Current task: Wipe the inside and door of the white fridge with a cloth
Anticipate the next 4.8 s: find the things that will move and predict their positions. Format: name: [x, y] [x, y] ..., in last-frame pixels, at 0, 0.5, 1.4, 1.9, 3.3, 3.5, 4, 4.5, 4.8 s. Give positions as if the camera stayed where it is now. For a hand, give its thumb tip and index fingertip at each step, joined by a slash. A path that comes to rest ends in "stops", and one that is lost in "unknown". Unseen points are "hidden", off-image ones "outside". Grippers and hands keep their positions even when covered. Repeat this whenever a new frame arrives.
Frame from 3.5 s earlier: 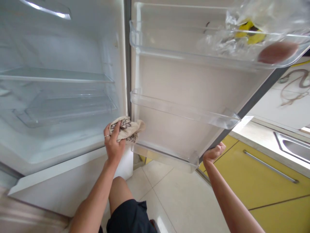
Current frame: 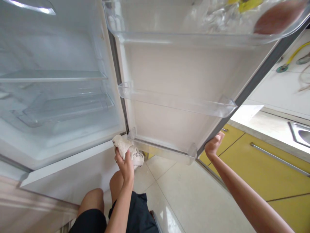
beige and brown patterned cloth: [129, 151] [171, 158] [154, 127] [153, 140] [142, 125] [150, 122] [185, 123] [183, 138] [167, 135]
left hand: [128, 150]/[119, 145] [175, 167]/[168, 156] [146, 138]/[152, 122] [151, 140]/[157, 138] [135, 125]/[132, 115] [142, 118]/[135, 110] [184, 128]/[188, 114] [186, 139]/[191, 137] [166, 133]/[174, 129]

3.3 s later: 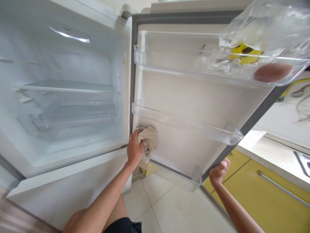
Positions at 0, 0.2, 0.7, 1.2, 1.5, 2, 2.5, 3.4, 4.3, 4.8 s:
beige and brown patterned cloth: [147, 140] [156, 137] [191, 143] [188, 159] [171, 153] [151, 134] [138, 135] [139, 163] [141, 163] [179, 161]
left hand: [140, 139]/[139, 129] [148, 133]/[143, 124] [189, 148]/[194, 135] [191, 160]/[197, 158] [171, 151]/[178, 147] [144, 137]/[151, 127] [132, 137]/[134, 125] [131, 155]/[131, 142] [107, 200]/[120, 154] [148, 196]/[138, 159]
right hand: [225, 161]/[220, 161] [224, 161]/[220, 162] [224, 163]/[220, 162] [224, 160]/[219, 160] [223, 157]/[219, 158] [222, 159]/[218, 159] [222, 160]/[218, 159] [221, 161]/[221, 163] [118, 197]/[150, 148] [178, 163]/[190, 155]

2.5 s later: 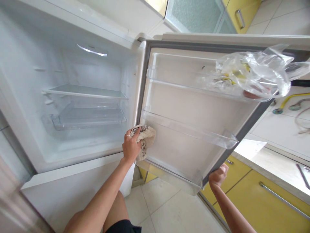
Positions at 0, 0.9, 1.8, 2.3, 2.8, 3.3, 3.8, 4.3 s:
beige and brown patterned cloth: [143, 138] [145, 163] [150, 160] [182, 160] [256, 154] [170, 127] [146, 118] [174, 132]
left hand: [138, 140]/[140, 128] [138, 155]/[138, 144] [123, 187]/[130, 153] [156, 188]/[147, 157] [167, 174]/[166, 166] [164, 172]/[164, 174] stops
right hand: [223, 167]/[218, 166] [221, 168]/[221, 170] [132, 186]/[158, 148] [182, 162]/[192, 156] [248, 153]/[272, 150] [163, 120]/[167, 109] [139, 110]/[139, 107] [180, 138]/[172, 118]

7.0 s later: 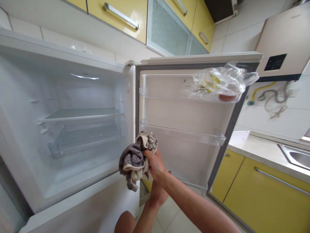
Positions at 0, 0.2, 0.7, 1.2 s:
beige and brown patterned cloth: [137, 159] [140, 157] [132, 156] [125, 156]
left hand: [168, 177]/[172, 175] [162, 189]/[168, 182] [143, 174]/[124, 157] [135, 151]/[126, 146]
right hand: [143, 152]/[145, 149] [146, 151]/[146, 145] [131, 172]/[132, 147] [150, 181]/[133, 144]

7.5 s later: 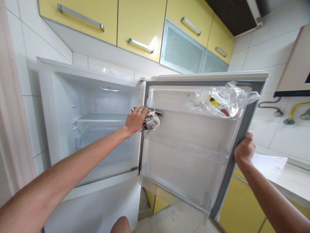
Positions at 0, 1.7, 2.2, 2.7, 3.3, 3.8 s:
beige and brown patterned cloth: [150, 120] [236, 155] [191, 153] [141, 127] [130, 146] [115, 147]
left hand: [143, 120]/[148, 110] [252, 187]/[245, 195] [191, 175]/[193, 176] [140, 129]/[137, 123] [127, 145]/[126, 144] [117, 141]/[113, 138]
right hand: [251, 133]/[238, 136] [242, 155]/[236, 156] [251, 133]/[240, 137] stops

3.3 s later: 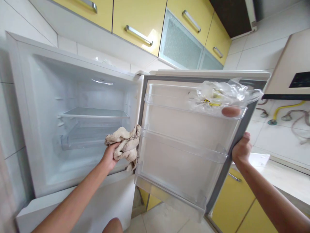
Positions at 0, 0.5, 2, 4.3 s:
beige and brown patterned cloth: [125, 145] [109, 147] [147, 133] [186, 68]
left hand: [123, 144]/[121, 142] [112, 140]/[107, 136] [106, 137]/[138, 127] [159, 149]/[161, 131]

